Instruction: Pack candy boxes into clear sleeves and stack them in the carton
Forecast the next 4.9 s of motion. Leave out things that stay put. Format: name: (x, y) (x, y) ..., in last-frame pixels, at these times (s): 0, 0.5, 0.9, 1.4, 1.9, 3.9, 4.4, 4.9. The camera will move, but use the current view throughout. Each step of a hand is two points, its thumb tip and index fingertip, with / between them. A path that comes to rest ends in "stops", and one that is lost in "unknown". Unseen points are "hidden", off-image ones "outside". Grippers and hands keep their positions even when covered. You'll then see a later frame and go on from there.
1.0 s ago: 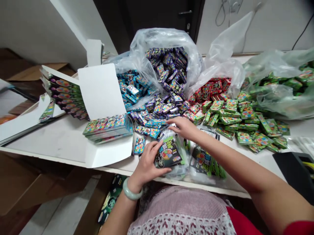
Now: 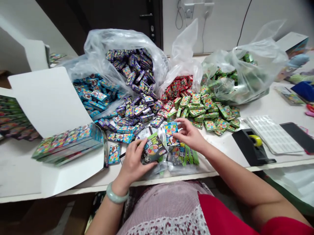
clear sleeve with printed card: (153, 148) (152, 146) (158, 161) (156, 172) (156, 172) hidden (167, 162) (156, 168)
blue candy box: (171, 133) (158, 135) (158, 135) (153, 147) (154, 148) hidden hidden hidden
left hand: (154, 160)/(147, 138) (156, 160)/(146, 138) (155, 152)/(149, 137) (151, 163)/(141, 145) (145, 154)/(146, 151) unknown
right hand: (173, 135)/(174, 123) (161, 143)/(158, 133) (162, 144)/(156, 135) (172, 149)/(173, 141) (165, 147)/(166, 148) (214, 139)/(213, 140) (206, 138)/(207, 140) (157, 143)/(159, 145)

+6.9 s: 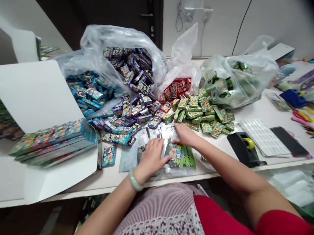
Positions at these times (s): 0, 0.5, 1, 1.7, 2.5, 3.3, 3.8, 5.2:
clear sleeve with printed card: (174, 149) (177, 146) (164, 135) (158, 136) (161, 163) (163, 175) (161, 176) (165, 169)
left hand: (167, 155)/(163, 141) (168, 143)/(168, 137) (157, 140)/(161, 133) (154, 149)/(155, 142) (152, 149)/(147, 136) (147, 150)/(149, 145) (152, 148)/(150, 148) (156, 147)/(156, 146)
right hand: (174, 142)/(173, 126) (179, 126)/(181, 126) (173, 131)/(168, 133) (163, 141)/(167, 139) (170, 182)/(167, 164) (171, 148)/(171, 146) (163, 150)/(165, 148) (206, 139)/(205, 140)

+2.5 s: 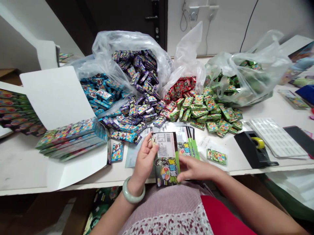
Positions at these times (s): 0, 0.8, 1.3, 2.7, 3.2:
clear sleeve with printed card: (166, 159) (167, 169) (164, 170) (175, 162) (176, 163)
left hand: (158, 144)/(153, 132) (153, 144)/(155, 141) (158, 143)/(156, 143) (161, 142)/(161, 142) (162, 143)/(161, 141)
right hand: (175, 176)/(172, 160) (176, 143)/(176, 141) (168, 145)/(170, 143) (212, 137)/(211, 138) (213, 138)/(214, 140)

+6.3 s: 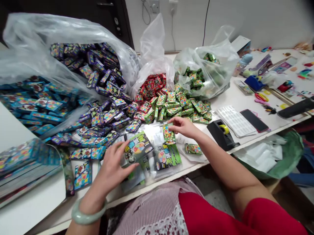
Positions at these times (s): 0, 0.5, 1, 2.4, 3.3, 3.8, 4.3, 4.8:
clear sleeve with printed card: (137, 148) (126, 155) (131, 157) (120, 156) (120, 156) (124, 160) (135, 158) (130, 161)
green candy box: (169, 134) (161, 141) (160, 142) hidden hidden hidden hidden hidden
red candy box: hidden hidden hidden (142, 107) (148, 131) (152, 136) (149, 146) (151, 152)
left hand: (136, 161)/(131, 141) (129, 166)/(121, 145) (131, 171)/(125, 148) (119, 169)/(108, 150) (121, 171)/(110, 151) (125, 173)/(117, 152) (130, 176)/(124, 153) (129, 178)/(122, 154)
right hand: (168, 128)/(168, 125) (157, 132)/(159, 127) (163, 150)/(151, 135) (142, 108)/(144, 104) (153, 139)/(151, 132) (156, 143)/(144, 130) (155, 154)/(136, 143) (158, 158)/(137, 148)

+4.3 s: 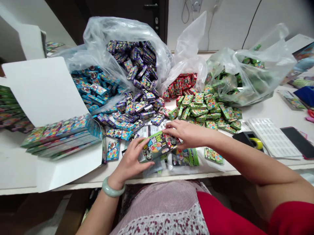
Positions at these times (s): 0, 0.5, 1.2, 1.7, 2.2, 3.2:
clear sleeve with printed card: (158, 146) (153, 148) (158, 146) (149, 146) (135, 146) (144, 143)
purple candy box: (158, 119) (158, 119) (158, 119) (158, 119) (154, 121) (173, 135)
left hand: (151, 161)/(150, 140) (150, 162)/(149, 140) (153, 162)/(152, 140) (148, 159)/(144, 138) (137, 159)/(130, 139) (145, 156)/(139, 137)
right hand: (177, 147)/(162, 133) (180, 152)/(163, 137) (176, 149)/(162, 136) (165, 135)/(158, 128) (160, 124)/(153, 118) (171, 133)/(170, 126)

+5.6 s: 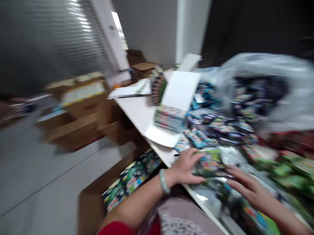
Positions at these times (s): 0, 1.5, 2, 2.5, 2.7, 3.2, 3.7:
clear sleeve with printed card: (209, 163) (187, 146) (181, 146) (177, 146) (183, 146) (215, 158) (228, 173)
blue candy box: hidden (205, 134) (204, 135) (216, 135) (234, 147) (273, 191) (287, 203)
left hand: (211, 189)/(210, 158) (186, 157)/(184, 140) (171, 135)/(189, 139) (170, 137)/(183, 139) (177, 138)/(186, 138) (212, 168)/(214, 150) (217, 180)/(230, 164)
right hand: (225, 182)/(222, 172) (205, 139)/(209, 134) (206, 137)/(209, 135) (218, 138)/(217, 136) (237, 151)/(234, 146) (276, 207)/(281, 185) (288, 220)/(277, 182)

